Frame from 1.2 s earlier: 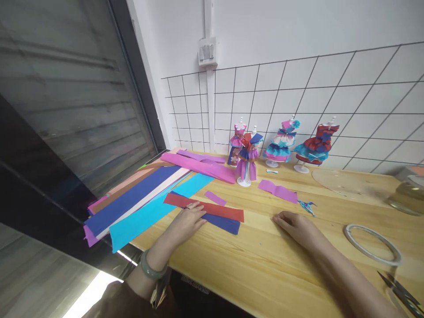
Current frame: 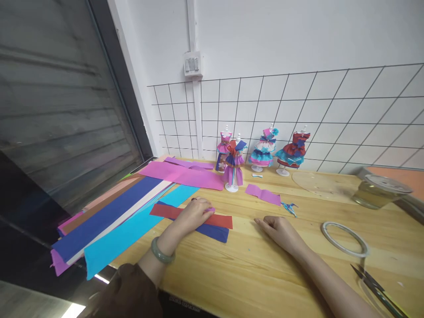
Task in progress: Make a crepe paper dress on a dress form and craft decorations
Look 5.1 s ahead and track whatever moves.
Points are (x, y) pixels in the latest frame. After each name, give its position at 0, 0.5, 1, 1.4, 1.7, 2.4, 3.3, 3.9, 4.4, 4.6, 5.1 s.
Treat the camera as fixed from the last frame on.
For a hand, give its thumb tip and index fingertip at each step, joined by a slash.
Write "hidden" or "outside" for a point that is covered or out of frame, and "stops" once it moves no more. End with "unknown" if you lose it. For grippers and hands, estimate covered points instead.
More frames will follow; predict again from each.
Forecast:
dress form with red-blue bodice and purple skirt: (233, 164) (233, 164) (234, 163) (234, 163) (234, 163) (236, 163) (235, 168) (235, 167) (234, 174) stops
left hand: (215, 211)/(216, 211) (225, 168)/(227, 159) (229, 164)/(234, 153) (230, 163)/(235, 154) (227, 163)/(234, 156) (228, 163)/(237, 156) (234, 159)/(239, 157) (235, 159)/(238, 158) stops
right hand: (257, 220)/(270, 234) (250, 182)/(251, 173) (234, 163)/(236, 155) (235, 162)/(238, 156) (238, 159)/(236, 157) (238, 159)/(235, 159) (239, 159)/(238, 157) (238, 161)/(236, 159) stops

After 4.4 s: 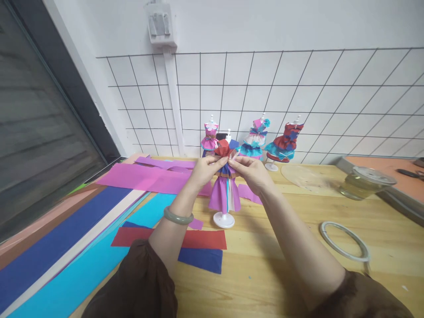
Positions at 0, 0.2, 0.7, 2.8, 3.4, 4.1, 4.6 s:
dress form with red-blue bodice and purple skirt: (225, 180) (225, 182) (226, 181) (263, 189) (259, 188) (255, 186) (253, 187)
left hand: (228, 159)/(231, 162) (228, 160)/(230, 159) (229, 160)/(230, 163) (239, 160)/(246, 162) (243, 164)/(248, 157) stops
right hand: (231, 161)/(228, 162) (230, 162)/(229, 164) (230, 163)/(227, 162) (256, 157)/(246, 161) (251, 161)/(245, 161) (252, 158)/(242, 162) (254, 159)/(240, 160)

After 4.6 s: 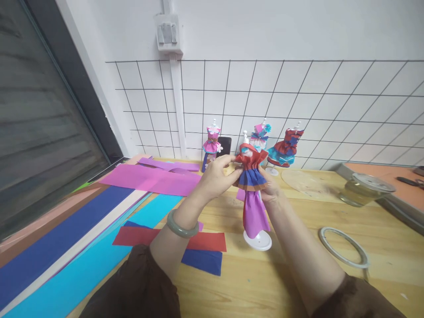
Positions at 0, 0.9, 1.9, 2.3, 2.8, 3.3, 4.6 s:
dress form with red-blue bodice and purple skirt: (254, 190) (231, 180) (232, 181) (231, 181) (232, 182) (232, 181) (230, 177)
left hand: (242, 170)/(246, 162) (234, 167)/(234, 160) (231, 168)/(235, 162) stops
right hand: (255, 163)/(241, 164) (236, 167)/(231, 169) (236, 169)/(230, 165) (237, 168)/(242, 159) (238, 169)/(240, 160) (238, 168)/(242, 156) (239, 168)/(243, 153)

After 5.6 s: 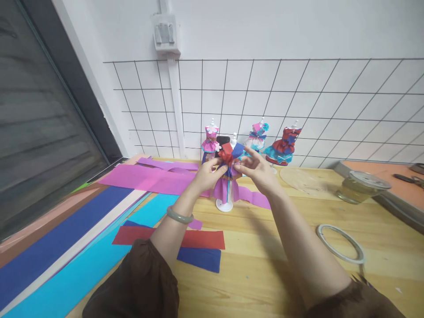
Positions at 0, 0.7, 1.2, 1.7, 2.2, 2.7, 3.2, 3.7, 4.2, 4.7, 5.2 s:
left hand: (230, 168)/(232, 160) (232, 169)/(236, 162) (234, 167)/(238, 162) (233, 167)/(237, 161) (233, 167)/(236, 162) (235, 167)/(235, 162) (234, 164)/(235, 163) (235, 168)/(236, 162) (233, 169)/(235, 162) (228, 168)/(230, 161) (205, 166)/(207, 176)
right hand: (238, 166)/(242, 144) (241, 164)/(244, 144) (241, 164)/(239, 154) (245, 162)/(242, 160) (252, 159)/(251, 147) (239, 168)/(242, 145) (237, 168)/(239, 145) (237, 169)/(240, 144) (237, 169)/(241, 144) (241, 166)/(247, 143) (281, 167)/(278, 149)

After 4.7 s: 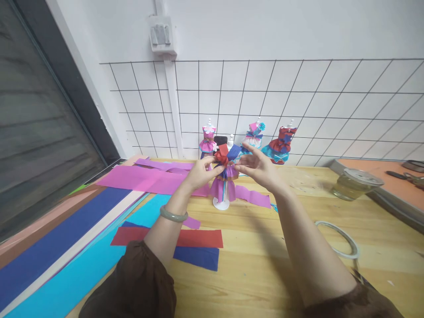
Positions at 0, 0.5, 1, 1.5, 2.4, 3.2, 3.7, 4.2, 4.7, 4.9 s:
red crepe paper strip: (180, 238) (180, 238) (180, 238) (164, 238) (167, 244) (186, 254) (183, 261) (194, 252) (216, 241) (215, 242)
short dark blue crepe paper strip: (180, 253) (180, 253) (180, 253) (180, 253) (187, 258) (149, 251) (188, 246) (191, 239) (215, 230) (214, 232)
left hand: (225, 167)/(227, 160) (202, 166)/(204, 175) (184, 237)/(183, 234) (207, 248)/(206, 235) (185, 244)/(199, 238) (189, 280)/(203, 238) (197, 254)/(203, 230) (196, 252)/(201, 226) (189, 244)/(196, 224) (189, 243)/(196, 224)
right hand: (238, 165)/(243, 143) (275, 166)/(272, 148) (242, 242)/(238, 231) (220, 247)/(218, 248) (227, 264)/(215, 264) (216, 254)/(212, 231) (223, 249)/(221, 222) (227, 238)/(227, 213) (254, 224)/(251, 208) (254, 220)/(251, 210)

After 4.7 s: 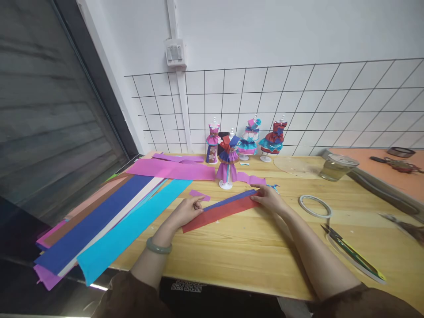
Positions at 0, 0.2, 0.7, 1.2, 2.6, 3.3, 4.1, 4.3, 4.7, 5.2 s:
short dark blue crepe paper strip: (221, 202) (220, 203) (220, 201) (221, 202) (242, 204) (234, 199) (227, 200) stops
left hand: (202, 210)/(206, 197) (202, 209)/(206, 197) (200, 203)/(204, 192) (198, 205)/(203, 192) (192, 190)/(183, 202) (211, 215)/(210, 208) (211, 215)/(212, 207) (209, 213)/(212, 206) (209, 210)/(211, 212) (209, 207)/(212, 209)
right hand: (251, 196)/(250, 186) (251, 194)/(249, 187) (253, 195)/(250, 191) (252, 198)/(248, 193) (229, 206)/(243, 215) (229, 206)/(243, 217) (230, 205)/(234, 216) (230, 205)/(235, 216) (230, 205)/(230, 211) (229, 208)/(225, 203)

